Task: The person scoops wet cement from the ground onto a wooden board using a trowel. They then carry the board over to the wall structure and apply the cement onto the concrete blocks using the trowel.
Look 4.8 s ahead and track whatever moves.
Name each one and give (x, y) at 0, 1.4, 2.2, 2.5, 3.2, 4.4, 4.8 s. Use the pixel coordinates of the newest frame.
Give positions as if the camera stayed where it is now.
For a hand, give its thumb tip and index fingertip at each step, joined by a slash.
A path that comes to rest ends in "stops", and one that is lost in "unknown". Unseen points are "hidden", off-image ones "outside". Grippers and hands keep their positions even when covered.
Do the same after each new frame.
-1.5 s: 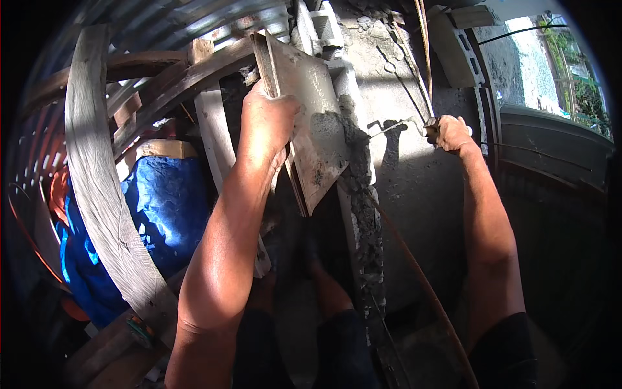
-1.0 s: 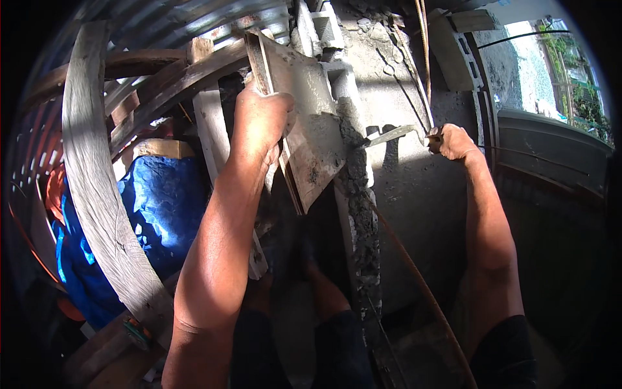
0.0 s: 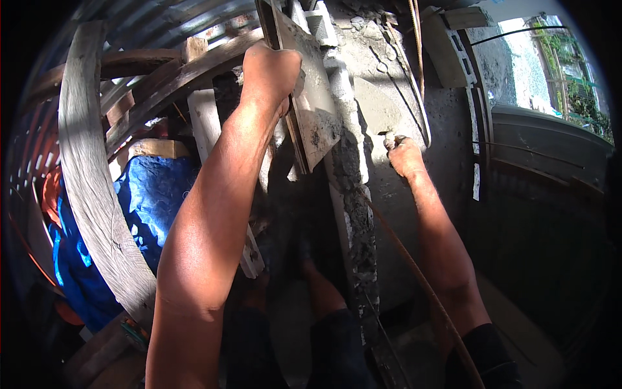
wooden mortar board: (305, 88) (235, 249) (180, 379) outside hidden outside outside
steel trowel with yellow handle: (379, 119) (392, 114) (442, 296) (382, 382) outside outside outside
left hand: (294, 61)/(292, 60) (207, 283)/(201, 259) (168, 385)/(154, 363) unknown
right hand: (390, 140)/(392, 145) (404, 138)/(406, 144) (427, 324)/(417, 323) outside outside outside outside

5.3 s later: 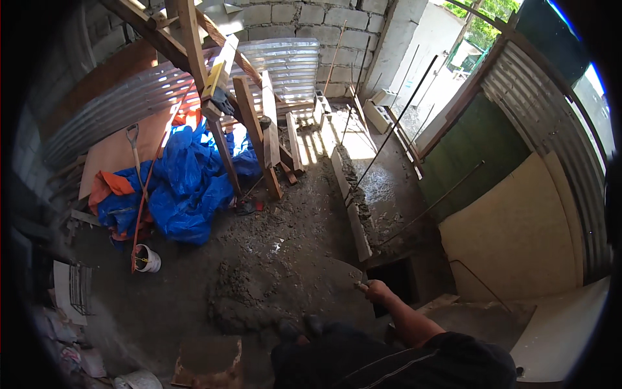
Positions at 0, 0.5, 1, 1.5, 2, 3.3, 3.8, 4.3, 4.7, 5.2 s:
wooden mortar board: (208, 364) (209, 362) (214, 353) (227, 345) (235, 339) stops
steel trowel with yellow handle: (345, 274) (375, 298) (345, 311) (258, 314) (281, 312) (255, 330) (272, 310) (249, 305) (270, 340) (264, 320)
left hand: (192, 379)/(193, 377) (188, 380)/(190, 378) (196, 359)/(196, 358) (222, 356)/(217, 355) (229, 351)/(224, 350) (229, 352)/(228, 352) (229, 350)/(228, 352) (229, 351)/(229, 352) (222, 351)/(228, 355) (217, 351)/(223, 353)
right hand: (360, 286)/(366, 291) (382, 308)/(385, 315) (356, 326)/(360, 330) (267, 324)/(273, 323) (290, 318)/(298, 318) (262, 339)/(264, 336) (271, 307)/(276, 309) (256, 315)/(262, 316) (264, 348)/(264, 345) (255, 334)/(257, 334)

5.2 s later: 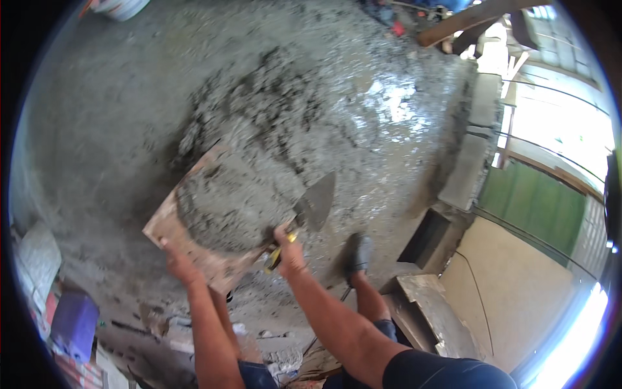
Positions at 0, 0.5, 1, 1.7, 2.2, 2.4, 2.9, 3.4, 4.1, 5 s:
wooden mortar board: (225, 216) (395, 313) hidden hidden hidden hidden hidden (523, 20) (518, 25) (529, 29)
steel trowel with yellow handle: (313, 206) (504, 264) (594, 250) hidden hidden hidden (558, 62) (530, 53) (522, 54) (527, 47)
left hand: (163, 241)/(174, 239) outside/(174, 323) unknown
right hand: (277, 229)/(276, 227) (453, 327)/(448, 323) (596, 248)/(593, 248) unknown

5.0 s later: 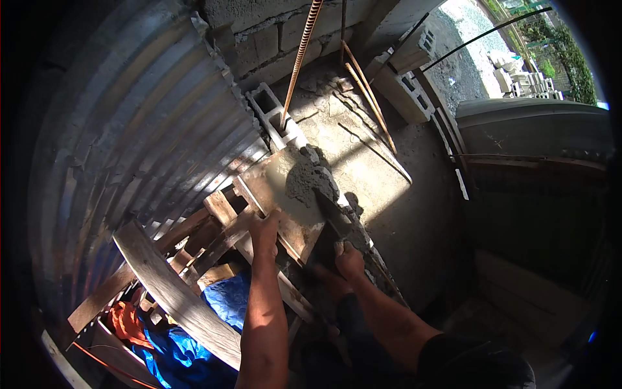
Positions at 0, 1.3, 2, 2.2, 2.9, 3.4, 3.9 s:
wooden mortar board: (287, 202) (291, 213) (301, 218) (303, 216) (312, 222) (307, 234) (297, 252)
steel trowel with yellow handle: (333, 214) (331, 190) (347, 206) (337, 174) (333, 194) (346, 195) (321, 166)
left hand: (277, 211)/(265, 207) (288, 220)/(283, 213) (301, 233)/(297, 232) (300, 236)/(297, 234) (316, 243)/(308, 239) (311, 257)/(304, 255) (299, 279)/(294, 275)
right hand: (338, 245)/(342, 250) (340, 210)/(338, 210) (372, 226)/(371, 221) (359, 198)/(362, 191) (350, 228)/(352, 232) (353, 223)/(357, 225) (345, 197)/(346, 190)

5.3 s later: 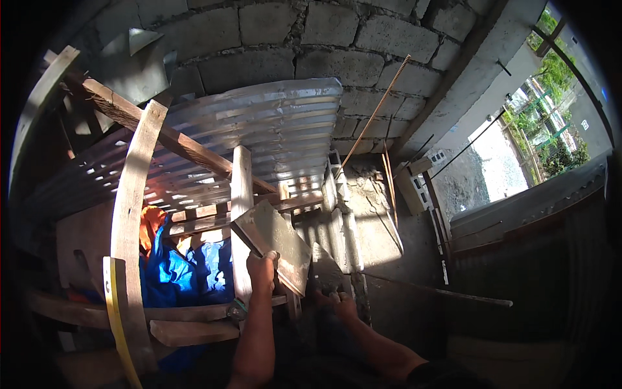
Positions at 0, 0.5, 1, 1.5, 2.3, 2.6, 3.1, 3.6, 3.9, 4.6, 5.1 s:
wooden mortar board: (273, 246) (277, 317) (278, 320) (292, 317) outside outside outside outside outside outside outside
steel trowel with yellow handle: (327, 272) (353, 312) (371, 346) (387, 387) outside outside outside outside outside outside (391, 380)
left hand: (275, 254)/(271, 247) (264, 329)/(258, 315) (260, 327)/(260, 320) (274, 318)/(273, 313) outside outside outside outside outside outside outside
right hand: (334, 294)/(336, 299) (353, 331)/(358, 332) (374, 364)/(376, 365) outside outside outside outside outside outside outside (385, 379)/(380, 380)

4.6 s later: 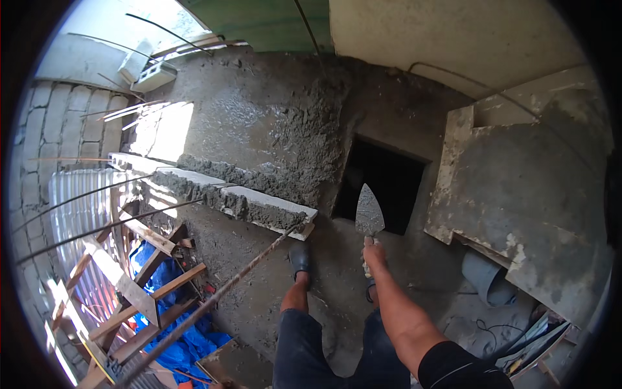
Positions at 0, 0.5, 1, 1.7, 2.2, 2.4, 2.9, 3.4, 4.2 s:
wooden mortar board: (236, 368) (242, 302) (247, 309) (251, 309) (260, 308) (253, 310) (257, 309) (260, 318) (257, 333)
steel trowel with yellow handle: (368, 214) (350, 190) (331, 150) (304, 146) (308, 148) (272, 168) (307, 175) (316, 169) (354, 232)
left hand: (226, 379)/(228, 379) (224, 327)/(226, 327) (235, 327)/(237, 328) (245, 330)/(246, 331) (248, 327)/(251, 328) (247, 329)/(249, 330) (251, 332)/(255, 334) (253, 334)/(255, 335) (253, 350)/(250, 343)
right hand: (370, 238)/(368, 248) (335, 199)/(335, 205) (322, 169)/(328, 169) (302, 162)/(303, 167) (302, 162)/(302, 168) (289, 178)/(290, 184) (314, 190)/(320, 192) (327, 185)/(327, 195) (380, 251)/(382, 258)

